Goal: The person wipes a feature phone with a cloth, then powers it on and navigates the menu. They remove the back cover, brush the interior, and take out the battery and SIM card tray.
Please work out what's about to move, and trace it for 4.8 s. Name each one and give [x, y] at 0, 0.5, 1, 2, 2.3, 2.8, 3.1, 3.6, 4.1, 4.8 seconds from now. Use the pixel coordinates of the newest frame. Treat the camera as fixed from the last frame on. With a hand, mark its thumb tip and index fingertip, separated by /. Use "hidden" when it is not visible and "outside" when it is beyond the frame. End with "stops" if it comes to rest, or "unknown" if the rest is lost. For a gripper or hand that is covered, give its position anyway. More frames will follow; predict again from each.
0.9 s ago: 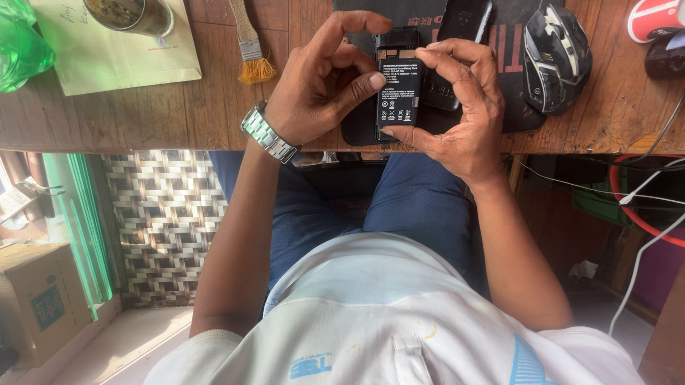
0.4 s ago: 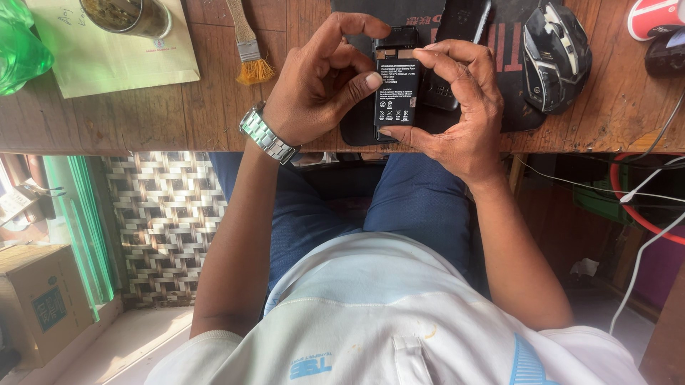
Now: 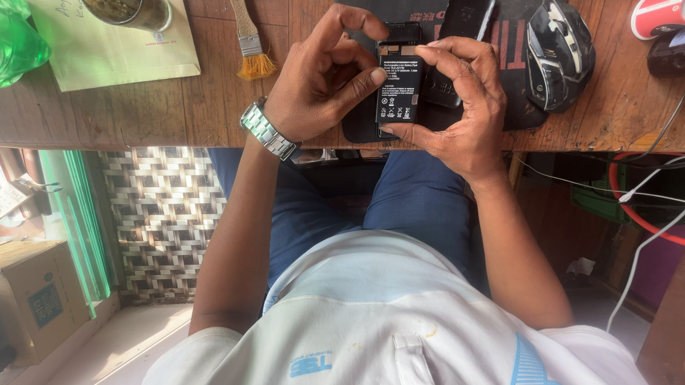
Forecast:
left hand: [384, 75]/[372, 37] [382, 72]/[367, 37] [382, 71]/[367, 29] [394, 113]/[404, 54] [390, 115]/[400, 56] [389, 116]/[394, 61] [389, 116]/[389, 62] [389, 116]/[392, 61] [391, 114]/[390, 63] [390, 112]/[391, 55]
right hand: [382, 131]/[417, 56] [382, 131]/[419, 56] [383, 129]/[421, 55] [440, 86]/[443, 68] [433, 87]/[436, 77] [425, 87]/[425, 77] [421, 84]/[419, 72] [418, 88]/[417, 75] [420, 88]/[419, 75] [426, 82]/[427, 71]

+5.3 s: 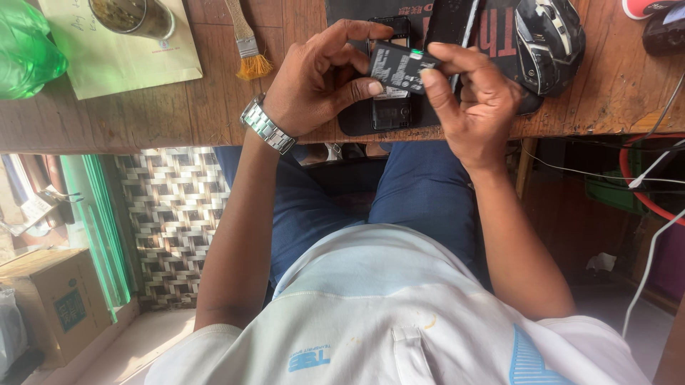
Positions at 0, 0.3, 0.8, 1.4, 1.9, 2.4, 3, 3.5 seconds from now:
black phone battery: [405, 68] [484, 31] [451, 41] [444, 59] stops
left hand: [382, 90]/[384, 35] [379, 84]/[385, 45] [379, 78]/[383, 51] [380, 77]/[384, 53] [379, 78]/[383, 51] [379, 76]/[383, 50] [357, 41]/[347, 21] [347, 25]/[348, 12]
right hand: [428, 70]/[437, 48] [505, 45]/[522, 28] [457, 66]/[448, 53] [423, 88]/[420, 88] [431, 101]/[472, 22] [426, 112]/[456, 33] [418, 110]/[453, 39] [376, 139]/[384, 105]

